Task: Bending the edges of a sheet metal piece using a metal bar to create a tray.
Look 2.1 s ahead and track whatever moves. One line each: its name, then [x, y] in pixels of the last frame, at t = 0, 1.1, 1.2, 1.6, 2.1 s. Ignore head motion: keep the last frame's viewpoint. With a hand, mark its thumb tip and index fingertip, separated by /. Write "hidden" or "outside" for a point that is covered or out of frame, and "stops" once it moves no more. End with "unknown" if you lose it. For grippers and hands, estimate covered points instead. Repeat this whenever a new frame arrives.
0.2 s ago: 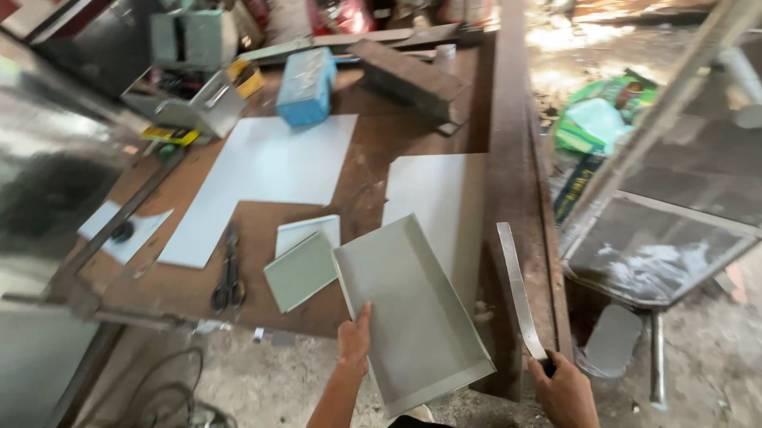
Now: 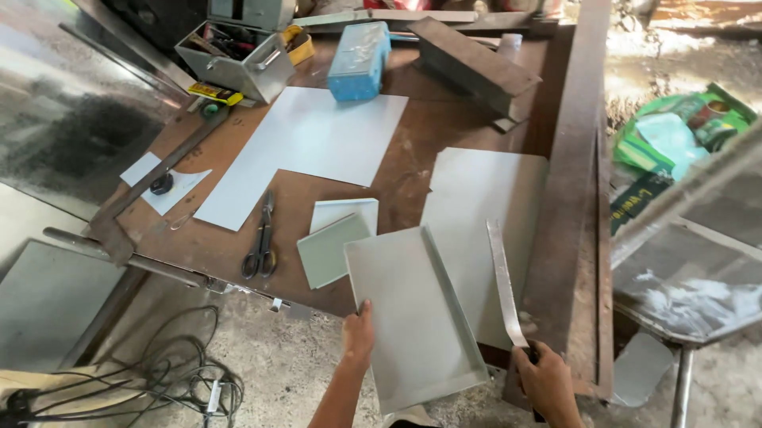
large sheet metal tray: [413, 319] [485, 300] [507, 313] [589, 328] [618, 332]
flat metal bar: [506, 289] [499, 216] stops
left hand: [366, 300]/[371, 313] [437, 262]/[420, 283] [464, 253]/[450, 270] [551, 219]/[533, 243] [620, 361]/[610, 351]
right hand: [518, 350]/[524, 351] [602, 285]/[597, 293] [636, 297]/[634, 303] outside/[740, 382] outside

